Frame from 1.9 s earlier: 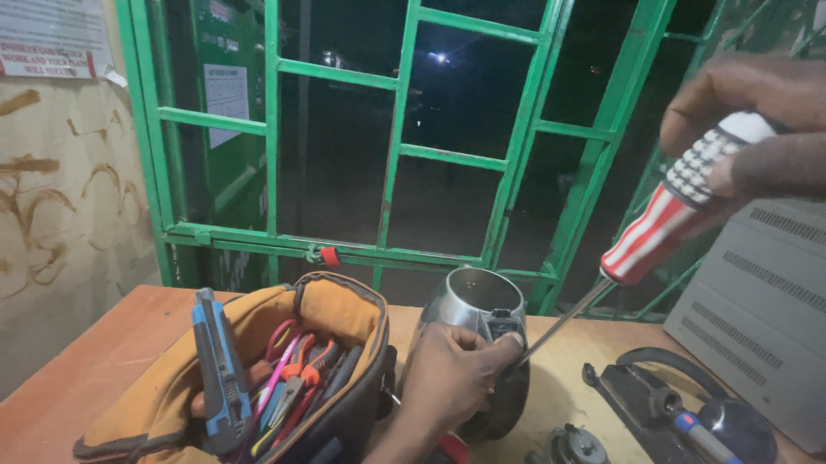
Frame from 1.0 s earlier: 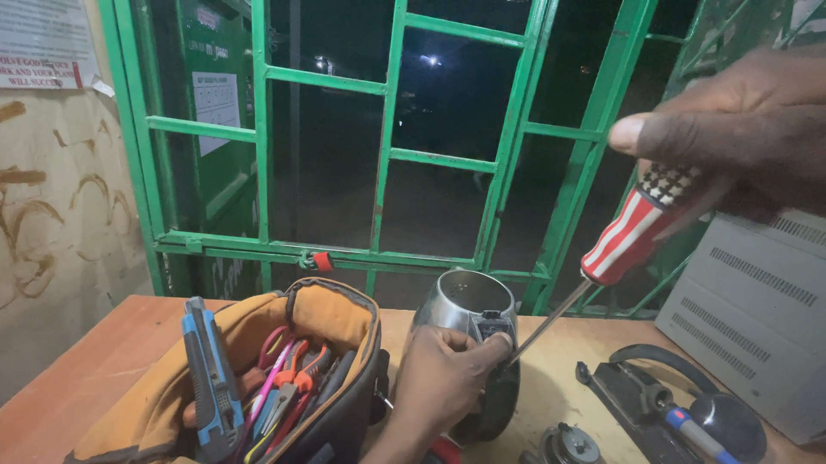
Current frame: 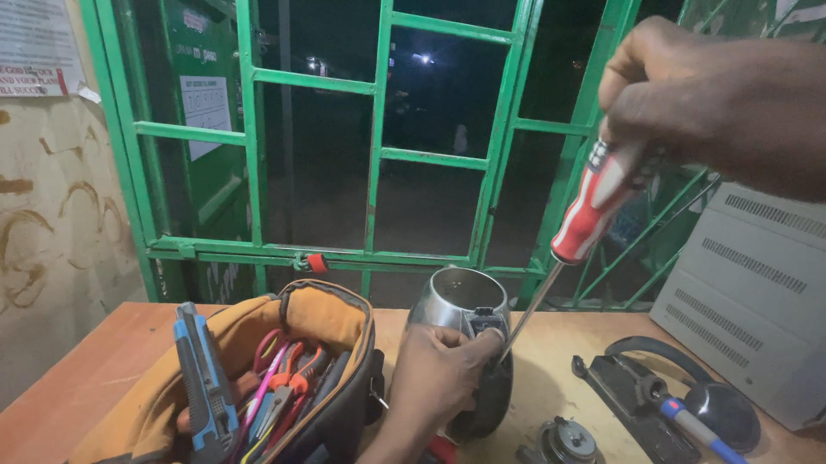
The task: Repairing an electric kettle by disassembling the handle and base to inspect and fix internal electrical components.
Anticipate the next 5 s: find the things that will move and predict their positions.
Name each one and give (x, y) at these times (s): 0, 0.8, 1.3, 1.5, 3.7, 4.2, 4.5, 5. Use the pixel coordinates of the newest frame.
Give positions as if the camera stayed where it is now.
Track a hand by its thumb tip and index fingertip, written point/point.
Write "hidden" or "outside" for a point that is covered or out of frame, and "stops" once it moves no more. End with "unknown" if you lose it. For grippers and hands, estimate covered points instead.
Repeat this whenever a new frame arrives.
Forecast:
stars-and-stripes screwdriver: (578, 232) (577, 240) (584, 245) (573, 238) (627, 435) stops
steel electric kettle body: (460, 340) (459, 342) (462, 343) (460, 343) (478, 344) (469, 340) stops
right hand: (604, 122)/(616, 116) (599, 124)/(599, 129) (560, 125)/(624, 196) (601, 111)/(589, 143) unknown

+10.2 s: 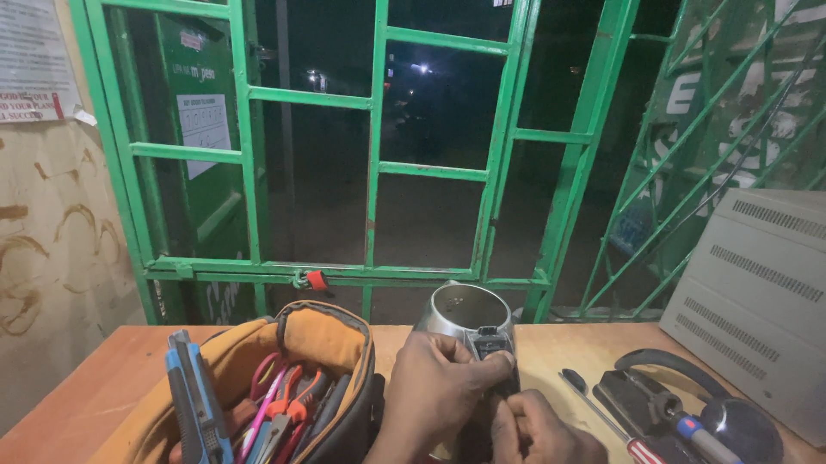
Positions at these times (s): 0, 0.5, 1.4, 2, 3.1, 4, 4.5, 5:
curved dark grey kettle handle cover: (674, 361) (674, 361) (674, 361) (665, 361) (521, 372) (501, 379) (499, 374) (506, 366)
left hand: (505, 363)/(463, 388) (504, 353)/(470, 387) (502, 347)/(480, 385) (489, 338)/(490, 376) (473, 318)/(466, 391) (460, 338)/(470, 385) (469, 339)/(474, 381) (479, 303)/(483, 375)
right hand: (499, 401)/(502, 422) (577, 370)/(582, 408) (554, 371)/(556, 406) (681, 376)/(682, 376) (523, 417)/(533, 379) unknown

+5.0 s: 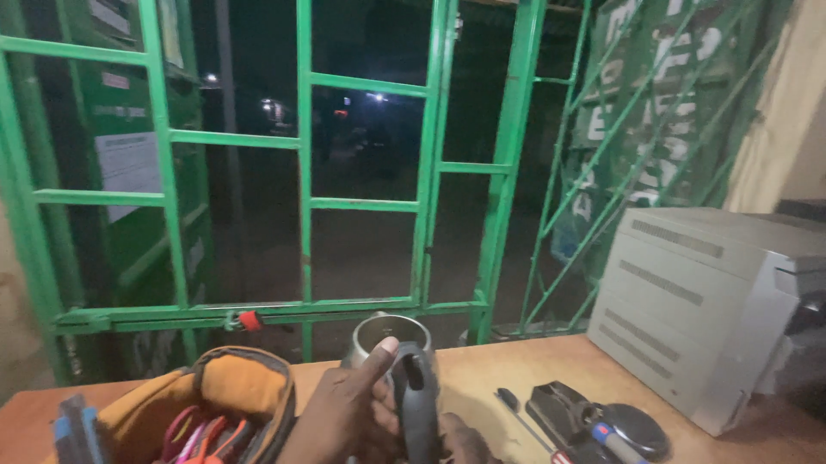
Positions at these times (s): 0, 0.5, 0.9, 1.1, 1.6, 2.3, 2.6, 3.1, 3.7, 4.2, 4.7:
steel electric kettle body: (390, 382) (397, 380) (384, 386) (380, 388) (379, 383) (378, 376) (373, 378) (370, 380) stops
curved dark grey kettle handle cover: (417, 402) (382, 377) (340, 366) (341, 373) (348, 381) (342, 378) (336, 379) stops
small dark plastic switch lever: (507, 398) hidden hidden hidden hidden (431, 357) (438, 362) (433, 368) (433, 370) (432, 351) (431, 362)
left hand: (394, 340)/(396, 414) (411, 387)/(395, 410) (365, 375)/(353, 381) (363, 385)/(356, 379) (395, 381)/(406, 366) (383, 383)/(390, 367) (375, 388)/(384, 372) (372, 387)/(374, 382) (370, 388)/(372, 384) (374, 393)/(377, 376) (399, 407)/(384, 379)

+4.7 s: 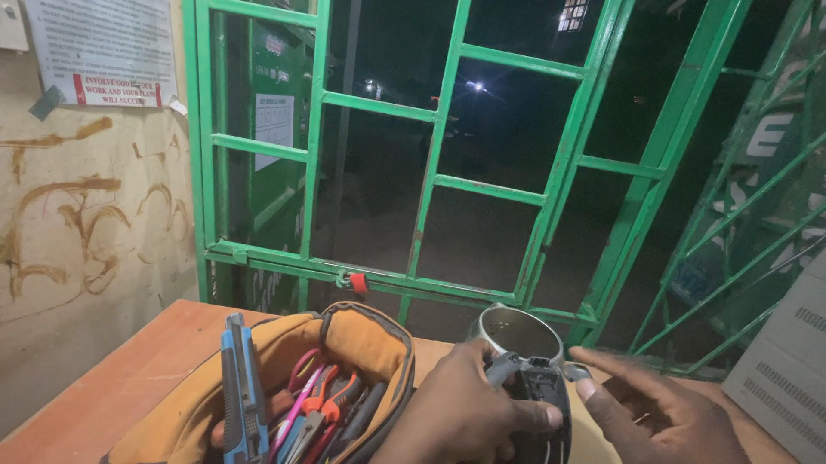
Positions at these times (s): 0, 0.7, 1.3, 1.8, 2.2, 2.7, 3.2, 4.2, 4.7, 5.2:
small dark plastic switch lever: (574, 372) (579, 393) (570, 389) (562, 386) (556, 383) (549, 380) (545, 378) (553, 394) stops
left hand: (558, 415)/(530, 378) (554, 404)/(527, 380) (543, 388)/(521, 377) (553, 397)/(537, 371) (548, 398)/(531, 369) (547, 400)/(519, 369) (544, 398)/(513, 374) (554, 427)/(535, 383) (546, 428)/(518, 386) (538, 429)/(522, 386)
right hand: (579, 383)/(576, 352) (597, 431)/(543, 385) (589, 406)/(551, 386) (595, 429)/(548, 397) (561, 392)/(557, 360) (573, 395)/(558, 362) (562, 392)/(543, 365) (568, 417)/(555, 370) (569, 432)/(555, 371) (564, 424)/(552, 363)

